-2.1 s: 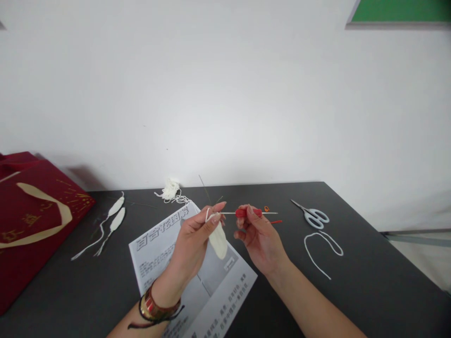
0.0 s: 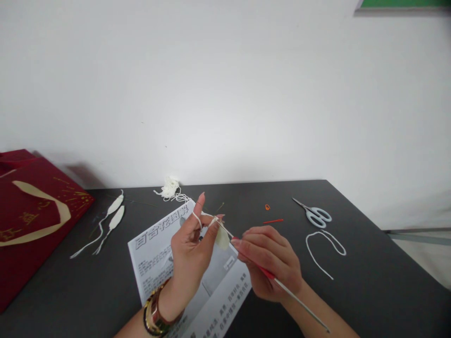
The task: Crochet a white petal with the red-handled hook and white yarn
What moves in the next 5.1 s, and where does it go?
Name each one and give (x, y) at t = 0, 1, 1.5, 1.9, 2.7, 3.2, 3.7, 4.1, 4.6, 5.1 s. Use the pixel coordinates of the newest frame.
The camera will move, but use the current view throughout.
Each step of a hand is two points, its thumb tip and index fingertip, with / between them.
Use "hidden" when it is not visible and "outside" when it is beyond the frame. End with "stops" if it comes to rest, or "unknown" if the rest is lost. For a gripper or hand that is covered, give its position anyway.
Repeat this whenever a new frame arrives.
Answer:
red-handled crochet hook: (262, 269) (249, 263) (246, 251) (249, 251) (249, 253) (262, 227) (265, 232) (262, 225) (255, 217) (254, 217)
white crocheted petal: (222, 236) (222, 226) (220, 230) (220, 224) (213, 225) (207, 249) (199, 271) (201, 268) (209, 241) (208, 264)
left hand: (219, 222)/(203, 197) (215, 218)/(196, 193) (217, 217)/(207, 192) (217, 218)/(195, 188) (214, 216)/(214, 210) (216, 229)/(217, 228) (218, 248)/(222, 240) (219, 248)/(220, 248) (222, 232)/(224, 204) (219, 238)/(224, 203)
right hand: (243, 255)/(233, 245) (236, 249)/(224, 240) (238, 253)/(226, 245) (238, 245)/(226, 242) (238, 246)/(228, 239) (249, 225)/(245, 224) (255, 237)/(251, 236) (255, 223)/(251, 225) (249, 212)/(244, 217) (251, 212)/(244, 215)

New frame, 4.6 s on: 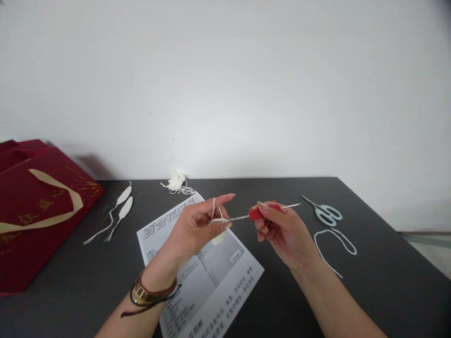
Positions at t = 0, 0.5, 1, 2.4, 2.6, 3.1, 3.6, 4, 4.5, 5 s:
red-handled crochet hook: (265, 211) (264, 211) (269, 217) (281, 236) (281, 236) (281, 232) (275, 213) (264, 203) (260, 205) (256, 207)
white crocheted petal: (218, 233) (217, 255) (204, 272) (189, 266) (189, 265) (190, 269) (208, 254) (229, 238) (234, 234) (227, 241)
left hand: (231, 225)/(233, 197) (228, 230)/(233, 196) (222, 248)/(244, 212) (213, 257)/(251, 231) (214, 257)/(251, 231) (218, 262)/(252, 234) (230, 247)/(240, 228) (238, 219)/(241, 213) (234, 212)/(239, 219) (238, 213)/(241, 222)
right hand: (260, 205)/(253, 211) (262, 206)/(254, 209) (267, 219)/(264, 218) (274, 243)/(272, 246) (276, 240)/(273, 247) (281, 241)/(271, 239) (274, 207)/(265, 213) (263, 198)/(256, 201) (258, 198)/(250, 202) (256, 199)/(249, 203)

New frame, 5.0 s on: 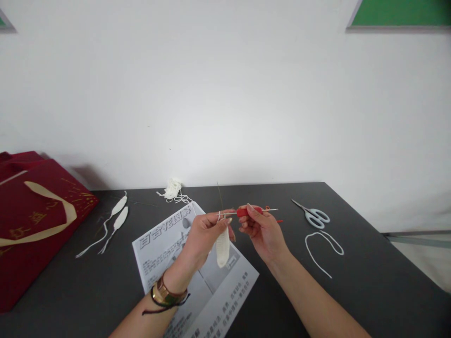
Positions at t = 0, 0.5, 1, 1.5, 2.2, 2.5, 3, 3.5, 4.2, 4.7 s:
white crocheted petal: (223, 246) (228, 233) (233, 232) (235, 235) (227, 250) (221, 247) (225, 256) (231, 237) (228, 252) (226, 256)
left hand: (232, 219)/(235, 227) (220, 220)/(228, 212) (223, 232)/(228, 221) (237, 222)/(237, 221) (239, 225)/(229, 232) (235, 221)/(231, 227) (238, 232)/(233, 237) (237, 224)/(230, 228) (237, 225)/(227, 232) (241, 231)/(236, 234)

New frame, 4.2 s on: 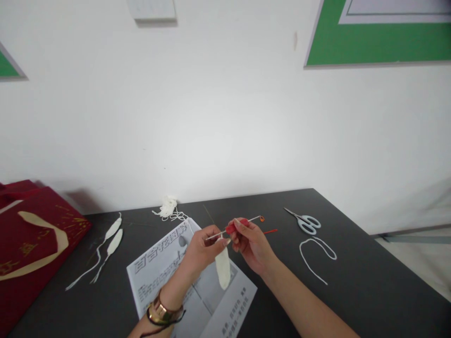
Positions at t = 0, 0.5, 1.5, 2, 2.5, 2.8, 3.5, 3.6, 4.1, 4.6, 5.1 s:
red-handled crochet hook: (237, 226) (237, 228) (244, 222) (245, 222) (239, 226) (242, 223) (249, 216) (251, 214) (258, 212) (247, 234) (246, 238)
white crocheted petal: (223, 266) (220, 271) (230, 238) (234, 239) (228, 259) (229, 258) (236, 270) (231, 263) (221, 253) (217, 243) (217, 246)
left hand: (230, 238)/(221, 246) (233, 243)/(229, 248) (219, 238)/(220, 223) (201, 221)/(201, 217) (237, 239)/(234, 241) (236, 238)/(233, 248) (244, 248)/(242, 258) (240, 245)/(242, 249) (228, 239)/(229, 238) (220, 229)/(222, 220) (218, 229)/(217, 222)
right hand: (235, 220)/(231, 224) (236, 222)/(232, 226) (246, 216)/(242, 220) (246, 215)/(241, 220) (241, 217)/(235, 224) (242, 216)/(237, 220) (248, 211)/(241, 214) (250, 208)/(243, 213) (254, 207)/(251, 216) (242, 230)/(243, 228) (233, 222)/(226, 227)

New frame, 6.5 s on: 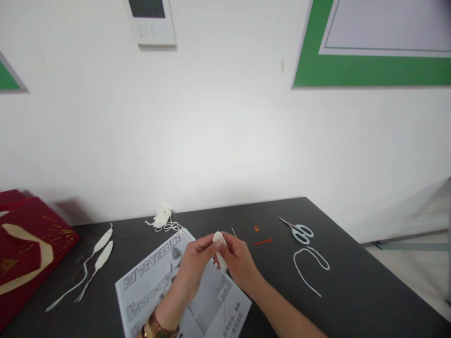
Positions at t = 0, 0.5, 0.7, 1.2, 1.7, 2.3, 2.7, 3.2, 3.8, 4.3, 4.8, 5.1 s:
white crocheted petal: (221, 249) (208, 242) (211, 244) (203, 244) (204, 248) (203, 249) (207, 243) (208, 238) (206, 234) (204, 233) (206, 234) (199, 239)
left hand: (221, 243)/(225, 236) (210, 236)/(213, 236) (211, 238)/(215, 238) (203, 234)/(205, 233) (203, 233)/(208, 233) (201, 233)/(207, 234) (208, 236)/(213, 241) (214, 239)/(218, 237) (214, 239)/(217, 239) (211, 239)/(213, 239) (214, 242)/(216, 242) (204, 233)/(206, 225)
right hand: (218, 240)/(213, 246) (206, 253)/(205, 270) (206, 251)/(204, 271) (204, 257)/(202, 273) (203, 255)/(201, 272) (199, 257)/(199, 277) (205, 250)/(202, 266) (206, 253)/(206, 250) (208, 253)/(211, 267) (207, 255)/(210, 269) (211, 253)/(214, 268) (206, 259)/(208, 272)

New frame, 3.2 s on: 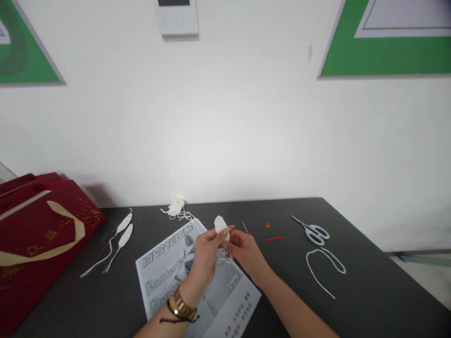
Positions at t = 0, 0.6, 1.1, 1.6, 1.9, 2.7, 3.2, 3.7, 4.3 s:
white crocheted petal: (222, 229) (220, 225) (218, 224) (220, 225) (214, 229) (219, 233) (218, 238) (220, 228) (216, 226)
left hand: (228, 230)/(231, 228) (228, 230)/(230, 231) (226, 230)/(227, 230) (228, 233)/(230, 234) (219, 223)/(221, 216) (223, 225)/(227, 227) (225, 228)/(228, 230) (227, 229)/(229, 236) (221, 225)/(224, 232)
right hand: (221, 242)/(219, 240) (222, 243)/(224, 257) (221, 244)/(223, 258) (224, 244)/(227, 257) (220, 248)/(221, 261) (220, 241)/(219, 251) (214, 252)/(219, 264) (221, 241)/(221, 252) (219, 245)/(219, 254)

